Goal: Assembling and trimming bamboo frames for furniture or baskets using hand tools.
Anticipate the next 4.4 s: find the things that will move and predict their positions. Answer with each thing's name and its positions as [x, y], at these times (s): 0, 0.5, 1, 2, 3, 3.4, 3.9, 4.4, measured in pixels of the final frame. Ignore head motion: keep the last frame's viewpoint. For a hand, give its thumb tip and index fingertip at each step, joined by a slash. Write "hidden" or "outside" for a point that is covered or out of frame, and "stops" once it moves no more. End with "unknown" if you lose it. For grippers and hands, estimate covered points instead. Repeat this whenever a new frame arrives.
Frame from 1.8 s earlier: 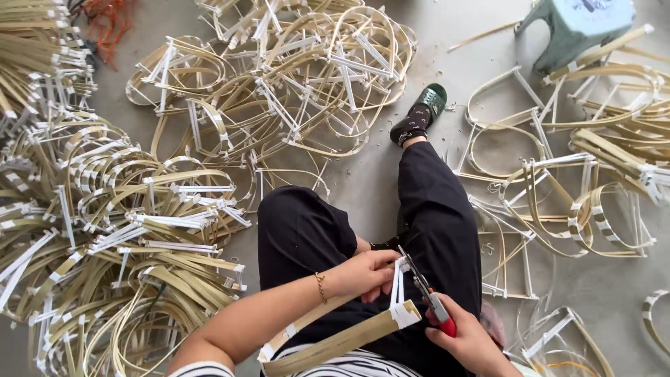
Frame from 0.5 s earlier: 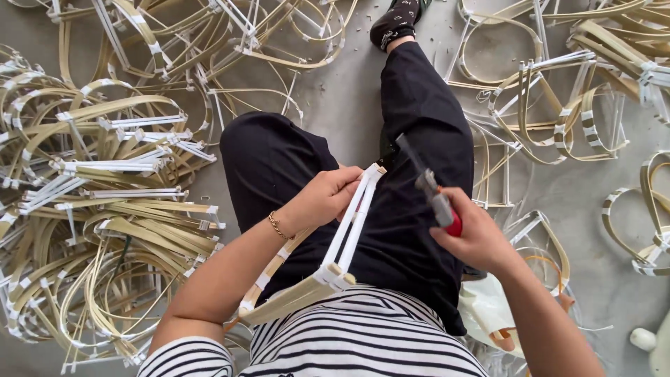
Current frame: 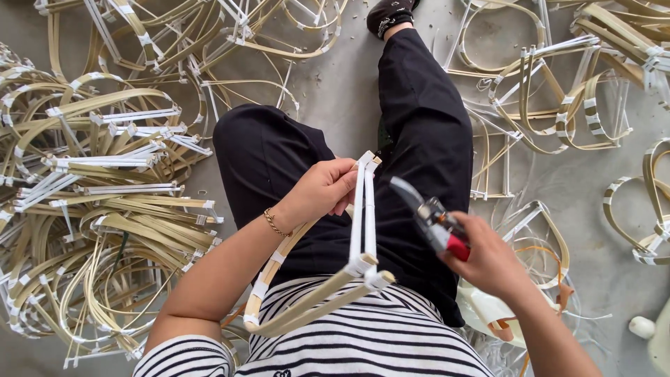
red-handled pruning shears: [435, 223] [418, 238] stops
U-shaped bamboo frame with white crossbars: [319, 257] [352, 265] [391, 198] [478, 138] hidden hidden hidden hidden
U-shaped bamboo frame with white crossbars: hidden hidden hidden hidden [474, 152] [471, 145] [423, 147] [407, 193]
left hand: [361, 172]/[364, 191] [400, 183]/[415, 184] [372, 120]/[380, 121] [378, 130]/[375, 101] unknown
right hand: [441, 254]/[450, 211] [407, 189]/[428, 156] [426, 199]/[442, 169] [500, 176]/[508, 144] [488, 162]/[499, 162] [482, 145]/[493, 143] [508, 218]/[491, 202] [454, 257]/[442, 244]

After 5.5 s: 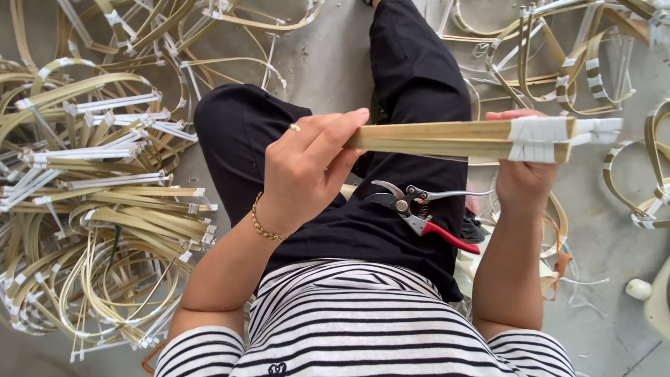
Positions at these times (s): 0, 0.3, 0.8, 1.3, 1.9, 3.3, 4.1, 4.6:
U-shaped bamboo frame with white crossbars: [471, 139] [468, 151] [250, 121] [137, 259] stops
U-shaped bamboo frame with white crossbars: hidden hidden [500, 119] [449, 113] [629, 1] [485, 36] [441, 59] [560, 68]
left hand: [362, 144]/[362, 112] [367, 154]/[373, 123] [139, 110]/[148, 82] [46, 211]/[36, 199] [367, 116]/[369, 73] [370, 82]/[375, 56] [362, 130]/[381, 132] [367, 157]/[360, 91]
right hand: [500, 133]/[511, 122] [491, 140]/[499, 126] [545, 116]/[555, 90] [443, 134]/[465, 131] [664, 70]/[658, 58] [559, 95]/[553, 70] [540, 64]/outside [527, 67]/[501, 79]

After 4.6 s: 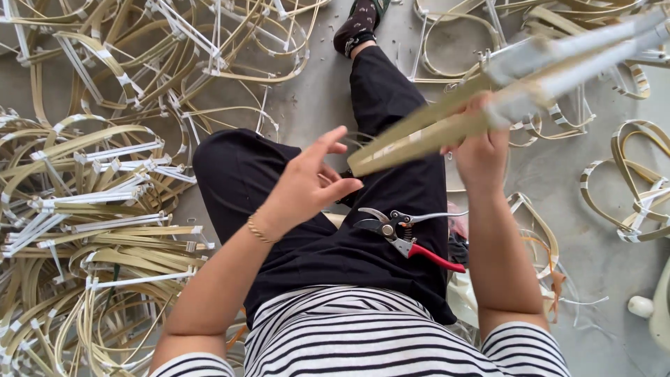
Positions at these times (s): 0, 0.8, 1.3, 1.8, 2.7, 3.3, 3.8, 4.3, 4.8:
U-shaped bamboo frame with white crossbars: [502, 99] [431, 95] [366, 111] [395, 112] [428, 139] [434, 131] [485, 158] [451, 156] [422, 126]
dark gray cloth: [457, 249] [457, 249] [457, 249] [454, 228] [441, 100] [381, 158] [401, 162] [458, 99] hidden
left hand: [352, 183]/[342, 129] [329, 146]/[327, 118] [365, 169]/[377, 152] [398, 159]/[405, 147] [385, 170]/[396, 152] [351, 159]/[356, 134] [372, 191]/[387, 166] [378, 195]/[393, 174] [381, 178]/[389, 156]
right hand: [477, 100]/[458, 111] [423, 180]/[421, 174] [505, 196]/[503, 190] [458, 235]/[461, 228] [430, 112]/[444, 86] [393, 162]/[385, 152] [401, 151]/[393, 155] [438, 105]/[444, 113] [414, 167]/[419, 158]

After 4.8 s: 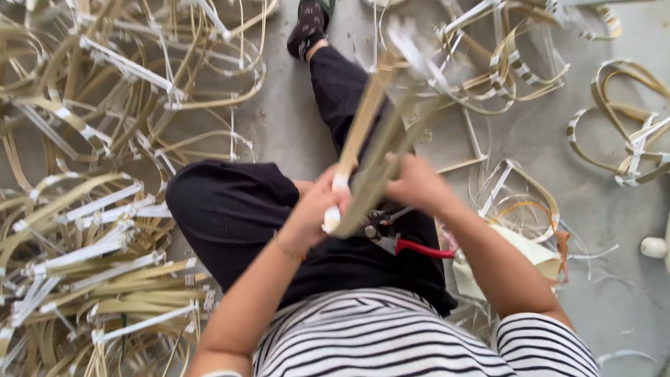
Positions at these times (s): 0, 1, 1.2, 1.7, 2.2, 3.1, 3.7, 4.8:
U-shaped bamboo frame with white crossbars: [382, 131] [333, 173] [336, 175] [331, 184] [265, 117] hidden hidden hidden
U-shaped bamboo frame with white crossbars: [476, 58] [476, 58] [476, 58] [476, 58] [476, 58] [474, 73] [495, 76] [344, 175]
left hand: [348, 193]/[354, 168] [281, 162]/[251, 129] [270, 158]/[246, 132] [256, 150]/[254, 150] [198, 115]/[206, 117] [233, 158]/[223, 155] [278, 144]/[270, 125] [280, 143]/[286, 138]
right hand: [381, 175]/[386, 163] [392, 174]/[388, 145] [388, 181]/[384, 150] [376, 215]/[374, 176] [394, 201]/[399, 163] [442, 113]/[444, 105] [531, 74]/[557, 86] [358, 204]/[382, 149]

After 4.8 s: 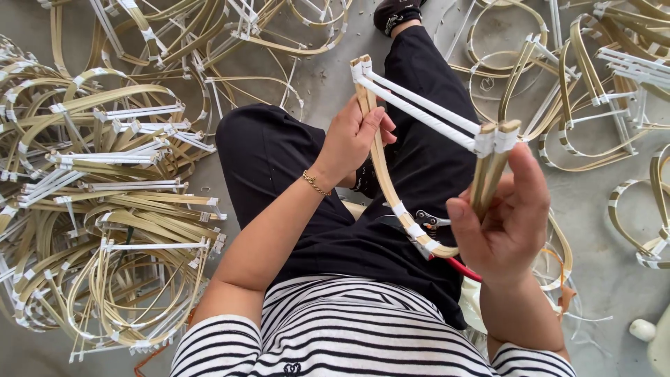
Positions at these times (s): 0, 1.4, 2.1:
U-shaped bamboo frame with white crossbars: [429, 162] [494, 192] [421, 161]
left hand: [379, 107]/[383, 104] [428, 247]/[449, 189] [335, 134]/[334, 72]
right hand: [461, 197]/[526, 149] [517, 163]/[531, 129] [482, 208]/[490, 183]

